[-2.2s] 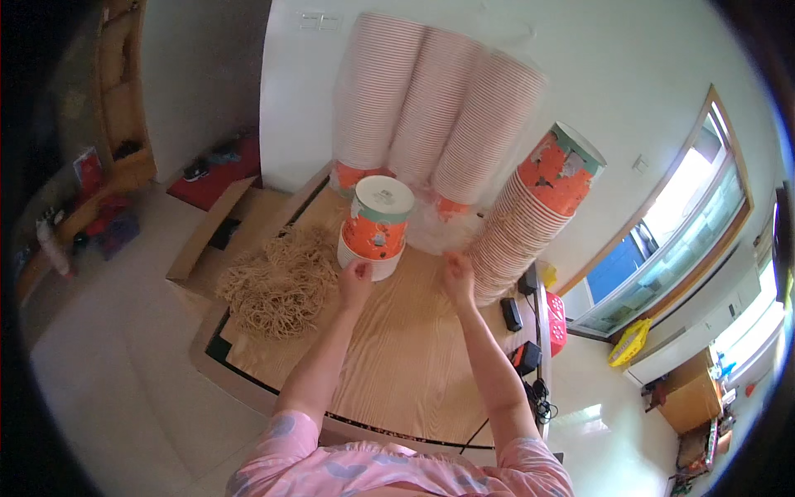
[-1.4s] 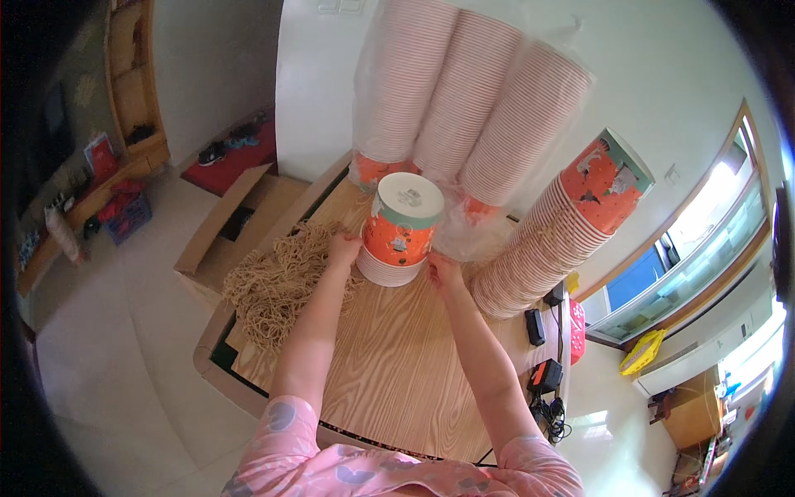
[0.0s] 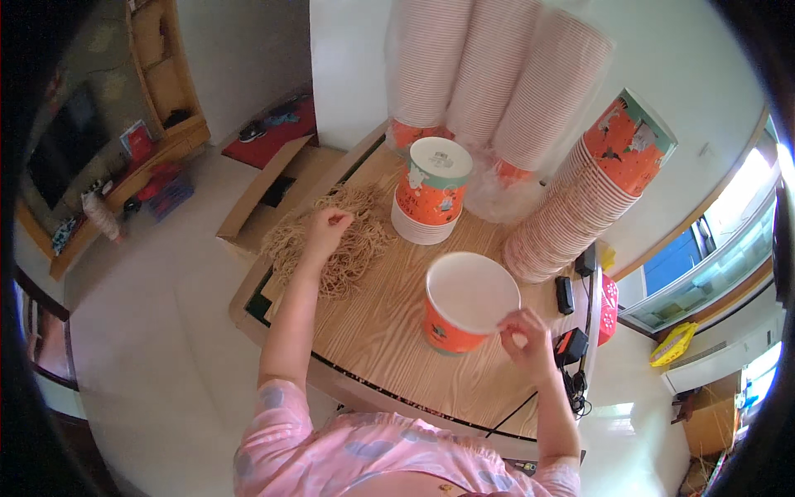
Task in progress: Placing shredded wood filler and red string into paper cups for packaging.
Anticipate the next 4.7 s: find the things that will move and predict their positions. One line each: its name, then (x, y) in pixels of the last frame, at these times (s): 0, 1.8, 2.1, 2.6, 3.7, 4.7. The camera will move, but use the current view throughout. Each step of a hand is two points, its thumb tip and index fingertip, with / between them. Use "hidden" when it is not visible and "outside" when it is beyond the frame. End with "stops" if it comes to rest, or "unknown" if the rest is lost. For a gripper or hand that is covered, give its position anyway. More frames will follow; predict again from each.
orange and white paper cup: (467, 304) (481, 334) stops
strand of tan twine: (342, 220) (330, 139) (303, 116) (446, 374) (481, 378) (444, 311)
left hand: (350, 218)/(347, 217) (333, 77)/(334, 79) (335, 59)/(331, 65) (436, 371)/(435, 370) (473, 390)/(482, 371) (420, 312)/(424, 303)
right hand: (507, 332)/(503, 326) (508, 400)/(506, 396) (505, 392)/(506, 383) (455, 390)/(460, 377) (506, 374)/(507, 373) (455, 315)/(454, 309)

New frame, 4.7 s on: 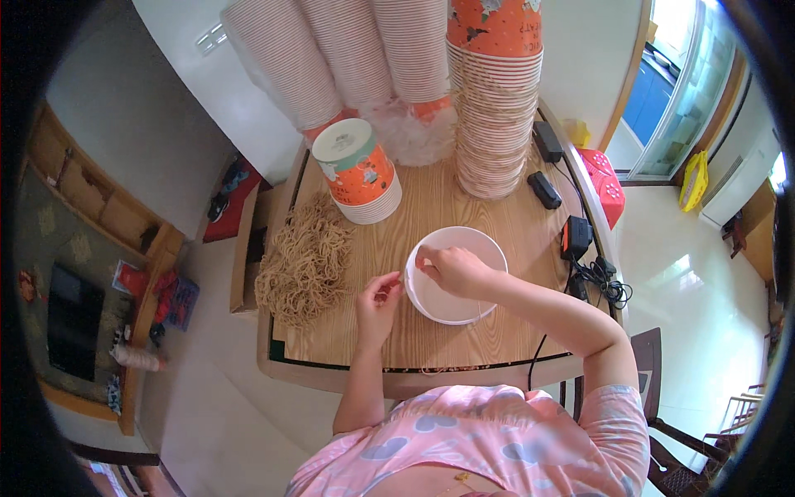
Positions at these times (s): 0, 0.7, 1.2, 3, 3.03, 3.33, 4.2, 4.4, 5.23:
right hand: (425, 270)/(423, 265) (416, 277)/(418, 271) (416, 276)/(419, 268) (407, 280)/(409, 276) (407, 280)/(409, 276) (408, 280)/(410, 274) (416, 278)/(419, 273) (420, 277)/(423, 272) (423, 280)/(419, 264)

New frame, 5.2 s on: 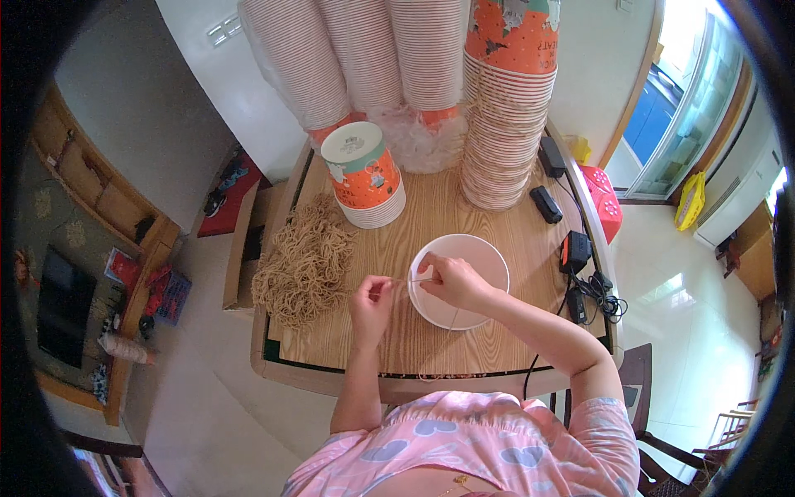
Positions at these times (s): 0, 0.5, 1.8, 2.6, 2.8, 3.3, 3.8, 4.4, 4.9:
orange and white paper cup: (458, 283) (459, 287) (496, 327) (496, 327) (503, 324) (503, 323) (499, 323) stops
strand of tan twine: (411, 281) (419, 273) (467, 287) (465, 291) (470, 281) (472, 270) (460, 277) (468, 274) (466, 274)
left hand: (387, 283)/(388, 283) (407, 284)/(411, 288) (460, 299)/(461, 289) (454, 287)/(450, 284) (460, 288)/(459, 279) (472, 281)/(471, 282) (454, 267)/(456, 269) (467, 271)/(461, 274) (466, 269)/(461, 268)
right hand: (425, 287)/(422, 270) (429, 268)/(420, 262) (476, 279)/(473, 277) (468, 288)/(469, 287) (472, 278)/(472, 279) (474, 248)/(474, 253) (465, 264)/(465, 261) (467, 261)/(465, 259) (465, 247)/(465, 258)

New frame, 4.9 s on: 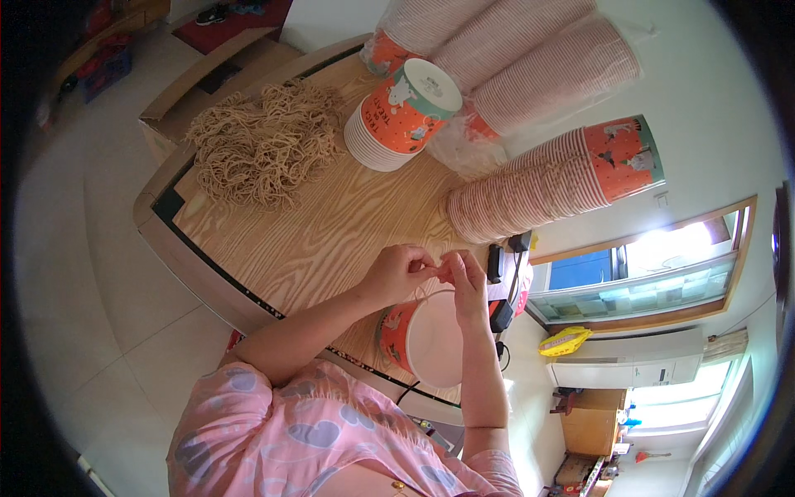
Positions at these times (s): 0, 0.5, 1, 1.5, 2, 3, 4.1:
strand of tan twine: (431, 277) (431, 277) (430, 296) (426, 298) (427, 303) (424, 300) (418, 302)
left hand: (433, 273)/(428, 269) (431, 274)/(424, 271) (417, 311)/(422, 291) (418, 310)/(419, 288) (415, 313)/(422, 308) (420, 303)/(419, 301) (414, 300)/(417, 301)
right hand: (450, 256)/(441, 264) (438, 266)/(441, 273) (438, 290)/(443, 293) (433, 292)/(439, 294) stops

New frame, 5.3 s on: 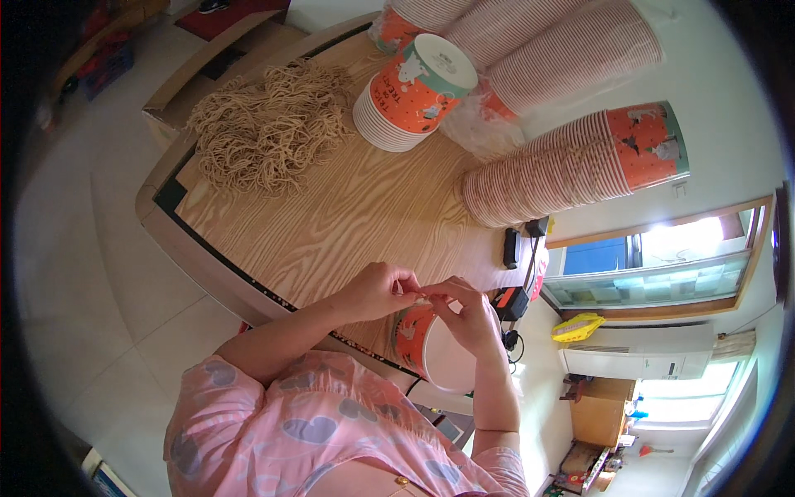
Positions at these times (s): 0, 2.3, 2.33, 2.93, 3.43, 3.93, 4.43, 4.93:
left hand: (417, 301)/(416, 294) (412, 281)/(410, 283) (412, 280)/(409, 282) (409, 284)/(407, 287) (418, 291)/(419, 283) (408, 288)/(408, 282) (407, 276)/(407, 284) (404, 290)/(410, 279)
right hand: (436, 301)/(433, 294) (424, 290)/(430, 287) stops

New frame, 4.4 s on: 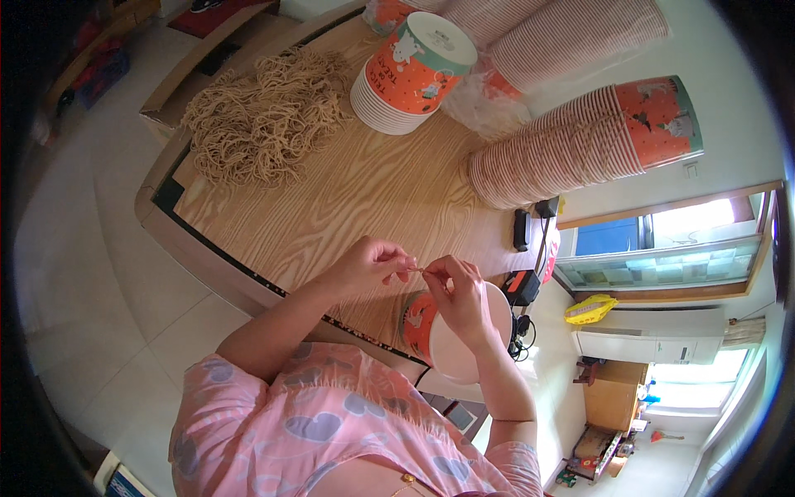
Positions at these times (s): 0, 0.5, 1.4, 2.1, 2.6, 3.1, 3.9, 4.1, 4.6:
orange and white paper cup: (452, 332) (452, 332) (453, 332) (455, 337) (452, 340) (442, 346) (437, 357) (438, 357) (440, 363)
strand of tan twine: (419, 270) (421, 268) (421, 269) (422, 272) (426, 279) (441, 291) (452, 309) (454, 309) (446, 314)
left hand: (411, 263)/(413, 271) (409, 277)/(416, 266) (413, 268)/(409, 269) (414, 273)/(408, 270) (381, 260)/(375, 261) (430, 289)/(428, 285) (447, 293)/(445, 293) (452, 293)/(450, 293) (438, 289)/(441, 292)
right hand: (428, 276)/(434, 274) (430, 274)/(435, 272) (428, 276)/(434, 272) (434, 274)/(436, 271) (446, 287)/(449, 285) (463, 304)/(467, 296) (472, 318)/(469, 311) (474, 310)/(468, 307) (457, 330)/(448, 323)

